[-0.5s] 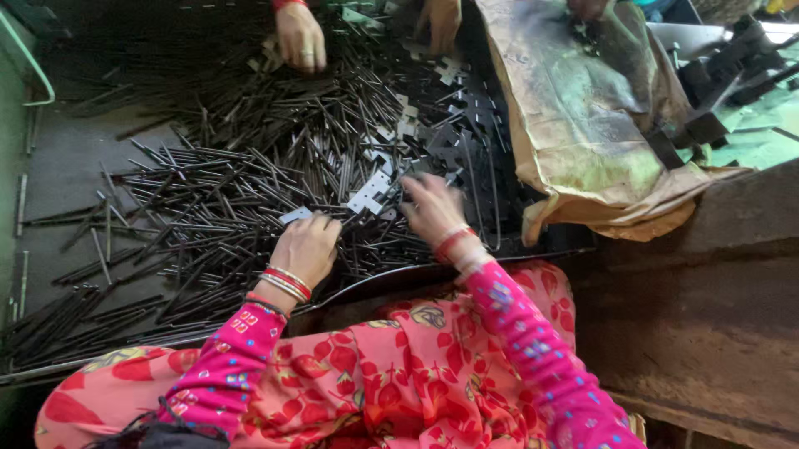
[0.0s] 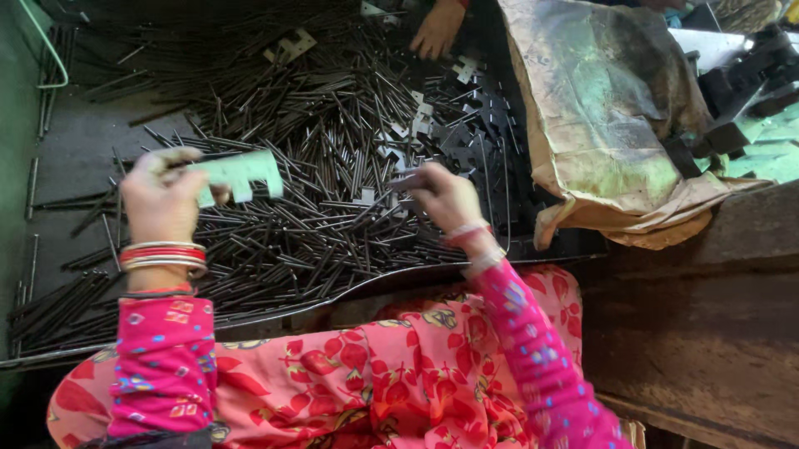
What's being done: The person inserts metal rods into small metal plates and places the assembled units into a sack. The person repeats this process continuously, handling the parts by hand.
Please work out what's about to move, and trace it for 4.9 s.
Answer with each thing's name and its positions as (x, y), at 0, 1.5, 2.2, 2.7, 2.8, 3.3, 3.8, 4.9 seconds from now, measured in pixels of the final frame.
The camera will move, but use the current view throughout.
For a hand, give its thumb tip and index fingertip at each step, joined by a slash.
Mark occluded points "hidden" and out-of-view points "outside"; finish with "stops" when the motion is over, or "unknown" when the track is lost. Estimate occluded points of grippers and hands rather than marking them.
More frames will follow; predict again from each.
notched metal hinge plate: (237, 176) (322, 228) (382, 199) (640, 110) (640, 110) (640, 110) (640, 110) hidden
notched metal hinge plate: (407, 182) (330, 224) (392, 196) (650, 114) (650, 114) (650, 114) (650, 114) hidden
small dark metal plate: hidden hidden hidden (392, 197) (392, 197) (381, 194) (490, 167) (436, 234)
left hand: (201, 171)/(198, 152) (305, 190)/(338, 196) (323, 197)/(356, 207) (349, 216)/(346, 210) (346, 217)/(342, 210) (329, 211)/(323, 205) (330, 215)/(323, 209) (257, 180)/(203, 147)
right hand: (411, 194)/(412, 180) (327, 203)/(338, 192) (399, 211)/(397, 203) (642, 110)/(685, 97) (595, 113)/(630, 97) (374, 208)/(373, 186) (472, 168)/(483, 167) (422, 230)/(432, 228)

